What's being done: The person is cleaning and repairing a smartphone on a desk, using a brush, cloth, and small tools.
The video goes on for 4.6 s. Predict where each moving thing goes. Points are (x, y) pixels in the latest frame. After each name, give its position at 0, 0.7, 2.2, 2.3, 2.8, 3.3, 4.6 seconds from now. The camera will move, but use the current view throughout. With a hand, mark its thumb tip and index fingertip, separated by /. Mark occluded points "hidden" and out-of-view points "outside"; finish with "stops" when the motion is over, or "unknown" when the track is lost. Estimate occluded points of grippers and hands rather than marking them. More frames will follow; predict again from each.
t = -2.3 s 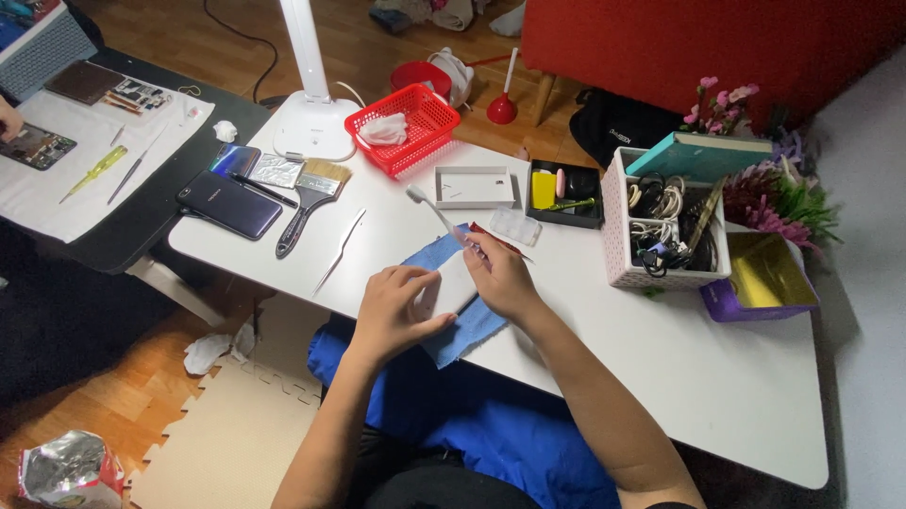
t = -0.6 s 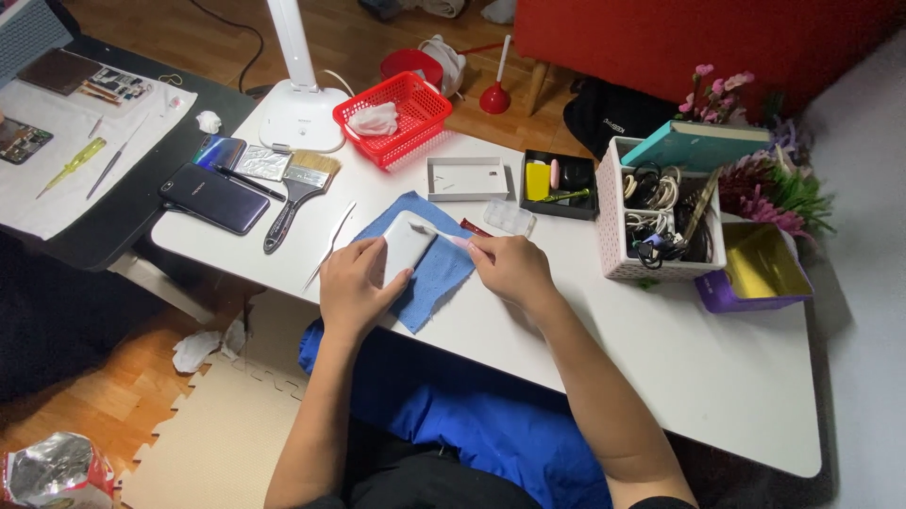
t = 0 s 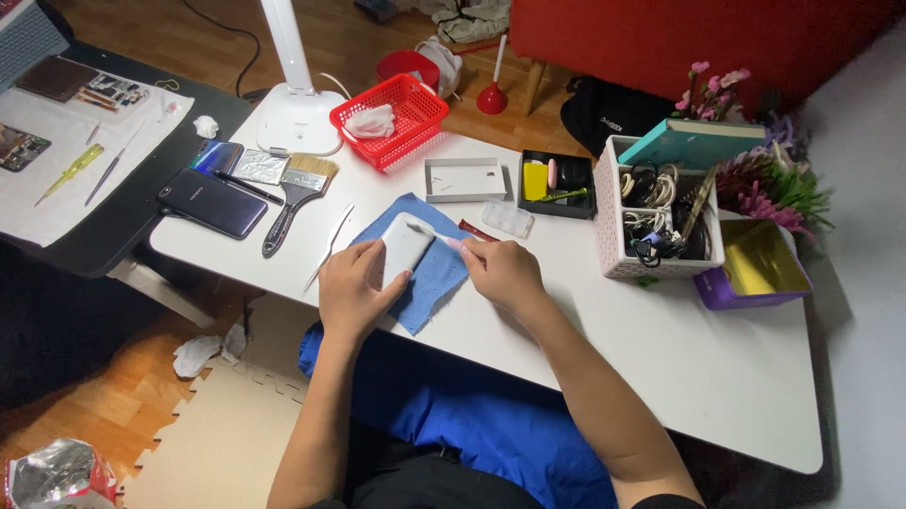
white smartphone: (402, 249) (400, 251) (400, 246) (398, 249) (386, 234) (363, 229) (396, 243)
pink and white toothbrush: (457, 246) (424, 263) (440, 226) (440, 227) (444, 232) (450, 251) (437, 238)
left hand: (410, 270)/(382, 243) (414, 282)/(369, 224) (398, 279)/(388, 256) (399, 280)/(386, 257) (387, 271)/(398, 224) (361, 247)/(353, 207) (375, 241)/(376, 221)
right hand: (464, 252)/(463, 246) (438, 271)/(432, 261) (452, 243)/(451, 242) (454, 243)/(451, 243) (453, 245)/(452, 244) (458, 257)/(459, 253) (452, 252)/(447, 230)

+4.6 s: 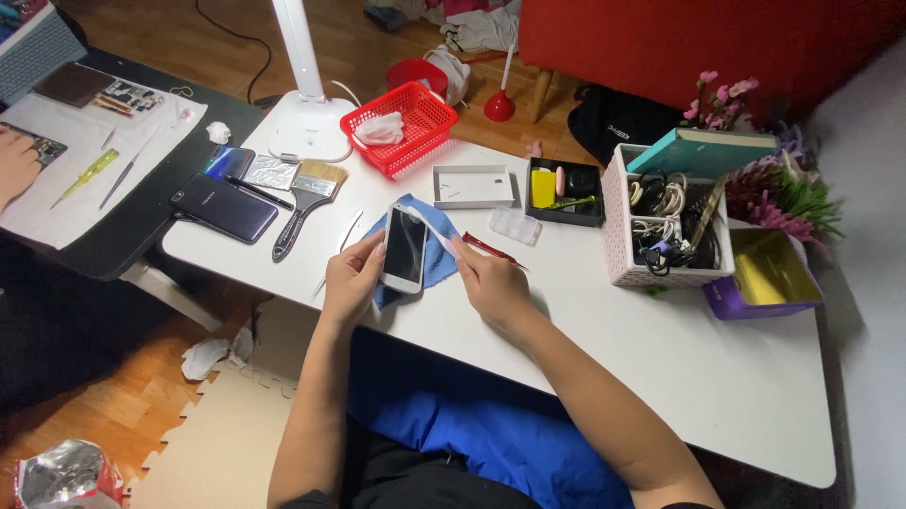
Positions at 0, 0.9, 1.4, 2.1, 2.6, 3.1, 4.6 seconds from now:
pink and white toothbrush: (446, 245) (433, 254) (447, 241) (429, 260) (442, 245) (428, 258) (433, 261)
right hand: (461, 259)/(456, 237) (453, 272)/(441, 246) (463, 260)/(458, 239) (448, 280)/(438, 256) (457, 268)/(453, 243) (447, 277)/(438, 257) (452, 273)/(447, 261)

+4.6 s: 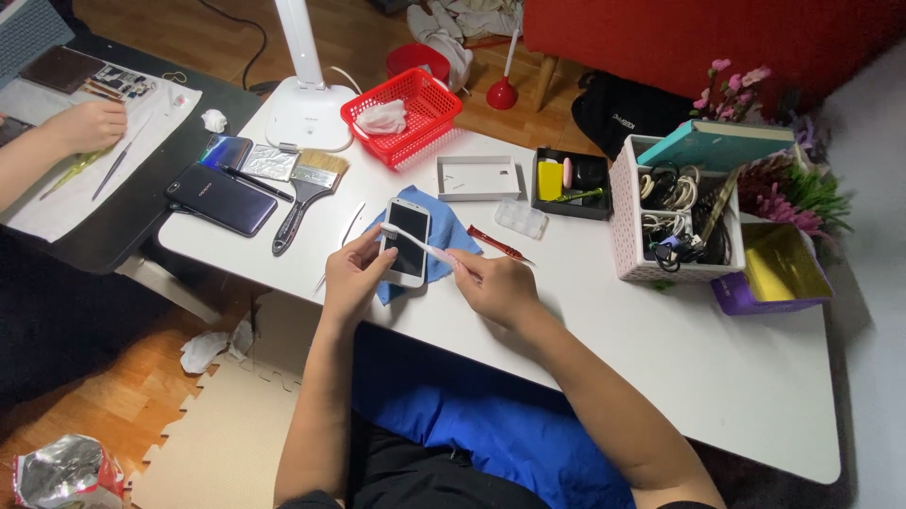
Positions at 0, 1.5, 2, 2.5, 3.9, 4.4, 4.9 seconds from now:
pink and white toothbrush: (436, 253) (436, 290) (456, 246) (437, 162) (443, 202) (438, 222) (458, 198)
right hand: (457, 267)/(450, 253) (455, 309)/(464, 316) (465, 244)/(476, 254) (491, 90)/(474, 104) (434, 215)/(428, 230) (426, 229)/(429, 215) (465, 233)/(453, 189)

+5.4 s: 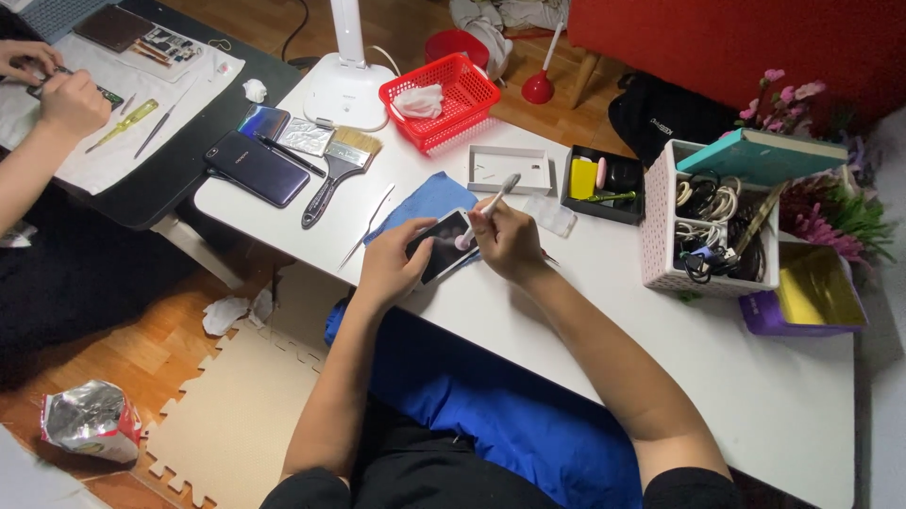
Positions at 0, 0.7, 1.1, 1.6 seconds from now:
left hand: (428, 243)/(433, 221) (461, 273)/(441, 226) (463, 281)/(447, 235) (462, 290)/(452, 245)
right hand: (472, 212)/(475, 221) (468, 212)/(468, 231) (472, 208)/(470, 236) (466, 237)/(474, 254)

